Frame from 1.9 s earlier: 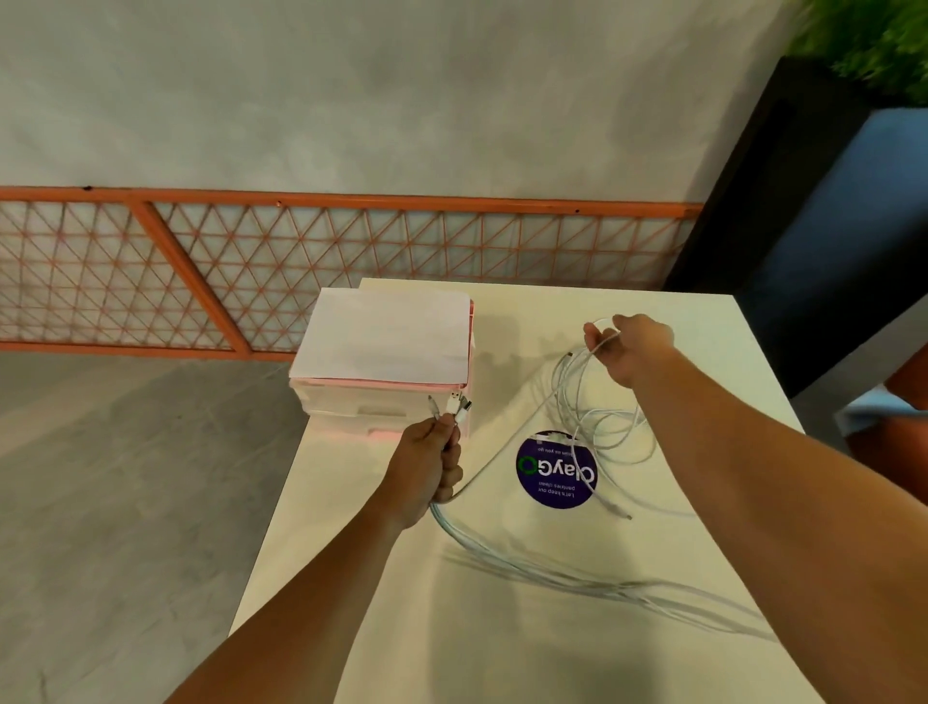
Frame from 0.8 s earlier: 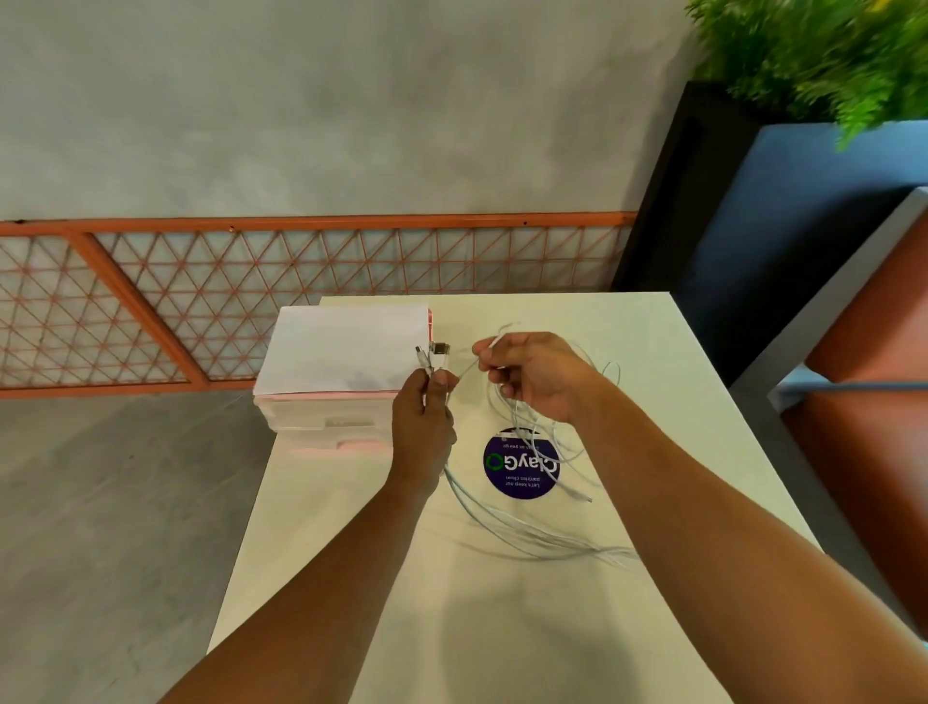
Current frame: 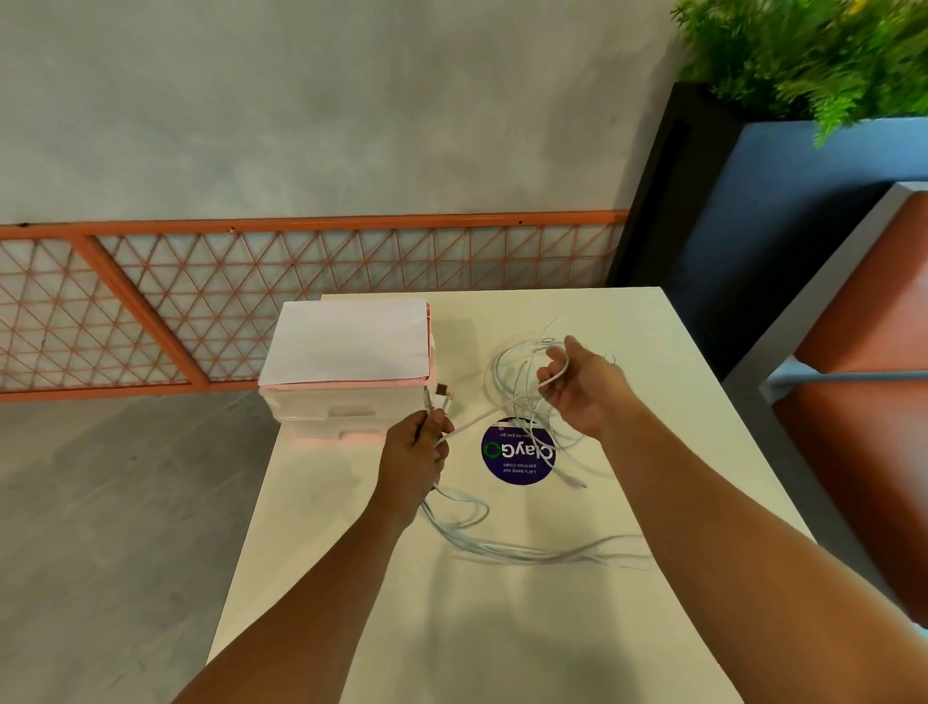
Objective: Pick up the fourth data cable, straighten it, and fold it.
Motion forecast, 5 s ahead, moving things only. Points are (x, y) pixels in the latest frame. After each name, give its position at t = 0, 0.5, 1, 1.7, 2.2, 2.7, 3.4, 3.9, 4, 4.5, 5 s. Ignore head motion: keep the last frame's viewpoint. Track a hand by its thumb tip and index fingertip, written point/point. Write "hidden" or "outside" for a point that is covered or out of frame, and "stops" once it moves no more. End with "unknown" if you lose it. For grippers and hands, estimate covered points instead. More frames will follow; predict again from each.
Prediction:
bundle of white data cables: (529, 554) (530, 556) (523, 551) (518, 563) (521, 541) (519, 527) (539, 514) (541, 540) (539, 543) (546, 546) (560, 551)
white data cable: (558, 370) (628, 356) (652, 492) (616, 572) (619, 573) (619, 601) (621, 624) (630, 635) (627, 635) (632, 629) (648, 611)
left hand: (436, 411)/(451, 435) (414, 417)/(429, 438) (422, 411)/(439, 426) (438, 409)/(455, 431) (400, 398)/(417, 401) (372, 409)/(391, 406) (368, 434)/(378, 436) (353, 517)/(344, 520) (352, 525)/(341, 524) (358, 518)/(329, 492) (416, 528)/(414, 532)
right hand: (564, 341)/(548, 350) (621, 339)/(605, 333) (652, 440)/(679, 428) (433, 389)/(422, 394) (420, 433)/(410, 475) (425, 466)/(420, 467) (436, 473)/(430, 489) (425, 520)/(445, 530) (424, 522)/(444, 535) (423, 539)/(437, 550) (452, 534)/(448, 536)

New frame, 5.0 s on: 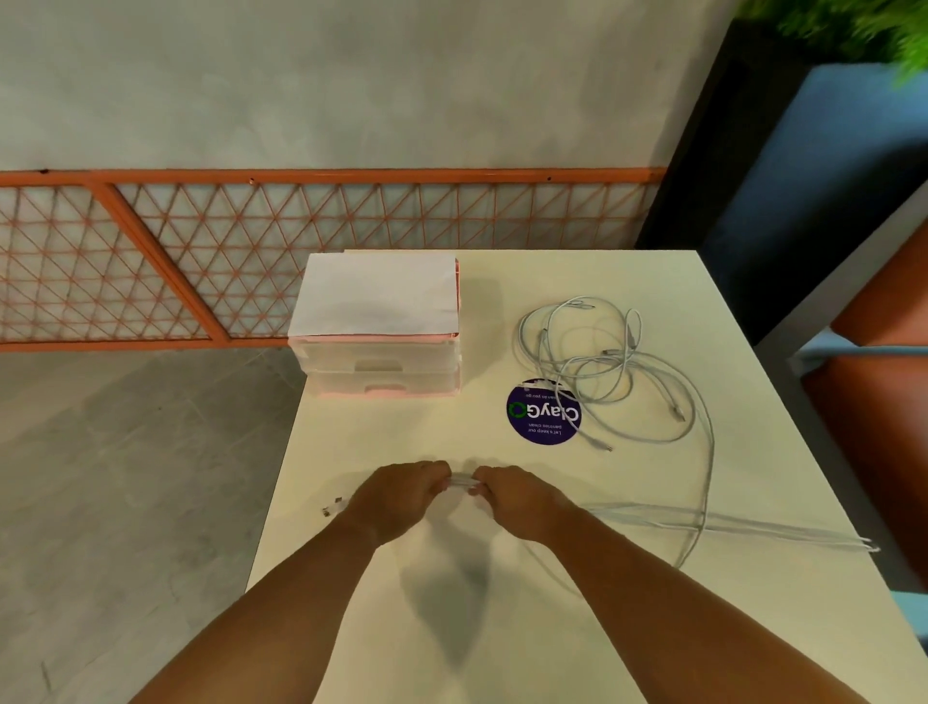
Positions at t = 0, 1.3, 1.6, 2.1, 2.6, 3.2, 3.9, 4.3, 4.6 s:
bundle of white data cables: (587, 509) (542, 486) (539, 489) (606, 487) (621, 493) (602, 489) (607, 492) (623, 485) (638, 488)
white data cable: (674, 569) (705, 532) (712, 526) (718, 533) (676, 512) (648, 500) (654, 499) (737, 510) (779, 513)
left hand: (444, 481)/(442, 485) (427, 474)/(437, 464) (465, 485)/(438, 463) (603, 485)/(600, 492) (610, 488)/(589, 491) (579, 477)/(561, 487) (583, 490)/(555, 488) (730, 508)/(730, 488) (762, 507)/(751, 520)
right hand: (480, 489)/(475, 491) (598, 493)/(592, 504) (599, 493)/(591, 500) (615, 487)/(620, 501) (702, 513)/(712, 526) (731, 520)/(751, 538) (762, 519)/(763, 532) (768, 515)/(770, 529) (798, 519)/(792, 531)

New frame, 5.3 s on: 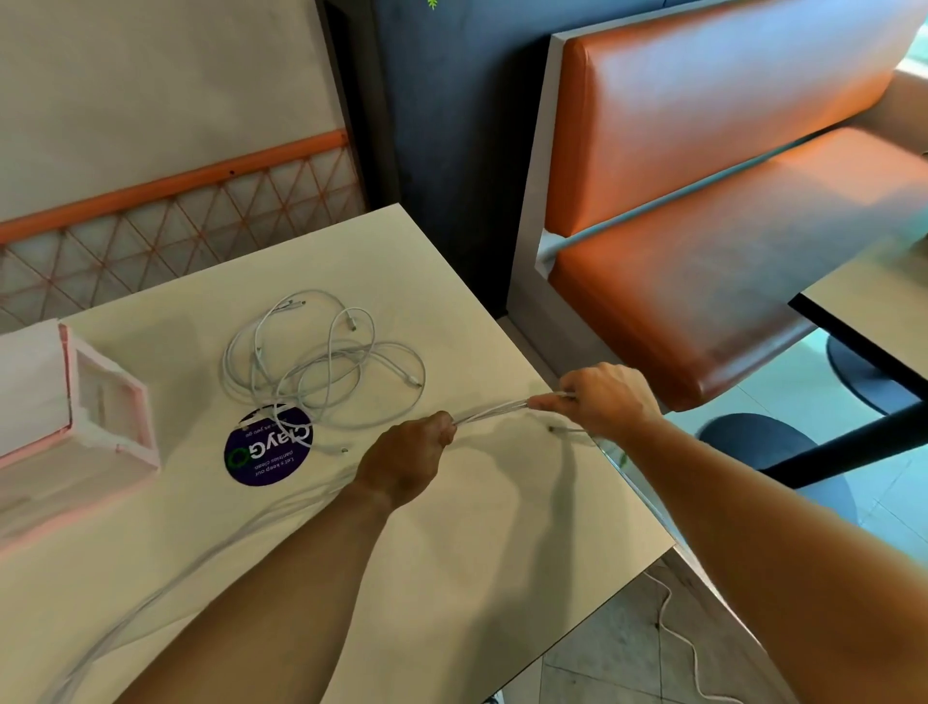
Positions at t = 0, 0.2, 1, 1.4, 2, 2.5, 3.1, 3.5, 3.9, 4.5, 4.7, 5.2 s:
bundle of white data cables: (348, 479) (346, 479) (338, 490) (333, 486) (301, 503) (306, 501) (280, 504) (273, 516) (240, 535) (244, 537) (255, 543) (278, 586)
left hand: (448, 426)/(443, 440) (440, 430)/(435, 441) (456, 439)/(443, 461) (448, 435)/(442, 453) (342, 478)/(346, 498) (342, 485)/(347, 499) (254, 500)/(285, 510) (167, 553)/(177, 544) (151, 566)/(151, 553) (32, 579)/(46, 579) outside/(11, 585) outside
right hand: (531, 400)/(576, 407) (556, 382)/(584, 388) (572, 429)/(569, 419) (462, 439)/(465, 448) (472, 439)/(471, 447) (358, 490)/(362, 488) (326, 484)/(357, 492) (349, 489)/(374, 501) (254, 534)/(259, 539) (185, 548)/(234, 551) (197, 558)/(258, 555) (259, 593)/(280, 605)

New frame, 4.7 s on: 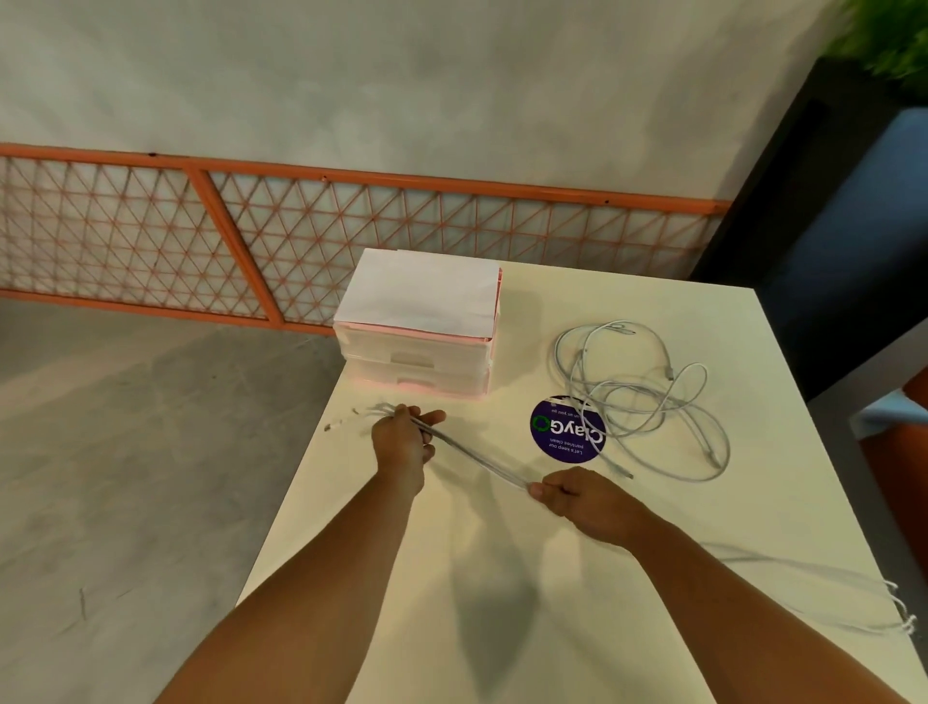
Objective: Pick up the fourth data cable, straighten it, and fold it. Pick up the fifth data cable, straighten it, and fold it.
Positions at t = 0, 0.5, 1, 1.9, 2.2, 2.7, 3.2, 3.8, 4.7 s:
bundle of white data cables: (566, 502) (566, 548) (588, 601) (601, 607) (597, 610) (615, 605) (612, 580) (610, 569) (616, 573)
white data cable: (663, 411) (663, 411) (663, 411) (663, 411) (663, 411) (663, 411) (666, 411) (676, 379) (671, 395)
left hand: (404, 412)/(420, 416) (398, 407)/(411, 412) (504, 416)/(507, 439) (516, 414)/(522, 441) (532, 421)/(530, 442) (530, 403)/(530, 431) (507, 384)/(514, 405) (515, 369)/(521, 394) (536, 378)/(544, 398)
right hand: (528, 483)/(558, 512) (540, 539)/(552, 561) (486, 388)/(480, 358) (513, 389)/(513, 403) (527, 393)/(528, 411) (561, 366)/(549, 391) (614, 457)/(609, 451) (673, 249)/(672, 243) (563, 367)/(593, 365)

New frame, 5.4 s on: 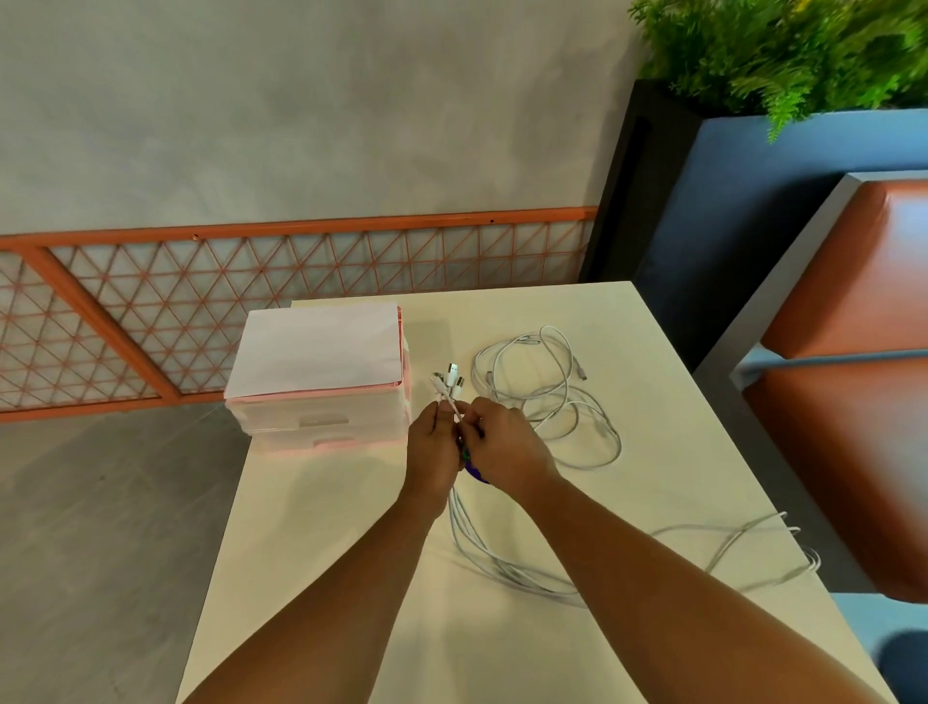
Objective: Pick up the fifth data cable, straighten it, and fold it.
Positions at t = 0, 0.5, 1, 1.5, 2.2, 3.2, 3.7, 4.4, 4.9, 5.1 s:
bundle of white data cables: (566, 591) (565, 567) (552, 521) (546, 525) (548, 536) (557, 543) (533, 535) (537, 545) (531, 544) (536, 553)
white data cable: (577, 414) (577, 409) (622, 420) (605, 383) (584, 283) (548, 461) (588, 481) (546, 517) (533, 519) (534, 521)
left hand: (445, 404)/(468, 418) (414, 398)/(428, 414) (366, 407)/(381, 415) (395, 411)/(400, 432) (395, 419)/(400, 445) (417, 393)/(429, 421) (376, 405)/(394, 415) (323, 439)/(346, 438) (292, 457)/(325, 449) (296, 469)/(318, 475)
right hand: (467, 418)/(470, 430) (527, 441)/(528, 446) (605, 427)/(611, 436) (596, 388)/(603, 374) (595, 251)/(591, 232) (546, 411)/(520, 388) (433, 473)/(424, 482) (362, 507)/(379, 525) (372, 518)/(362, 522) (369, 523)/(372, 527)

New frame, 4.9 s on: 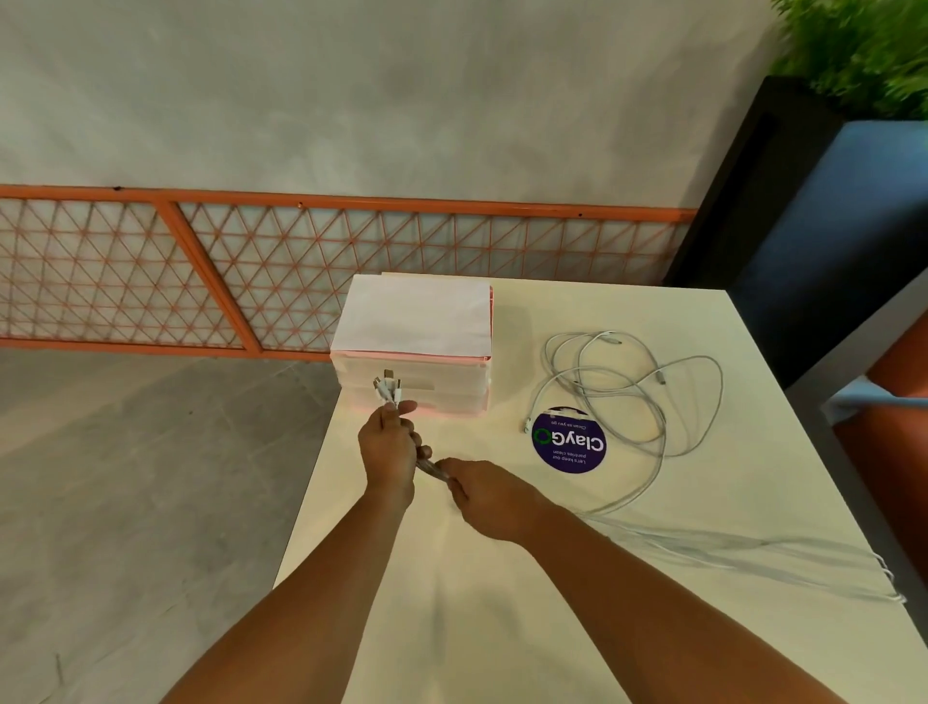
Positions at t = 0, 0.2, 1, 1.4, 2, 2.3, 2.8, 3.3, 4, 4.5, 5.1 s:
bundle of white data cables: (609, 530) (612, 540) (591, 538) (593, 536) (575, 505) (561, 492) (559, 489) (558, 489) (627, 484) (644, 488) (639, 476)
white data cable: (624, 502) (623, 505) (597, 505) (592, 503) (613, 498) (591, 498) (589, 497) (588, 493) (642, 488) (664, 495) (666, 486)
left hand: (389, 410)/(418, 408) (390, 422)/(408, 431) (363, 498)/(361, 516) (456, 488)/(467, 485) (462, 486)/(453, 495) (449, 479)/(441, 488) (448, 471)/(440, 482) (441, 488)/(442, 480) (647, 495)/(637, 493) (639, 486)/(629, 495) (634, 478)/(626, 487)
right hand: (455, 478)/(443, 481) (452, 482)/(452, 487) (481, 514)/(486, 510) (479, 512)/(482, 505) (538, 494)/(560, 499) (591, 498)/(616, 511) (614, 500)/(628, 512) (644, 504)/(645, 511) (650, 495)/(648, 500) (695, 504)/(705, 513) (745, 514)/(761, 532)

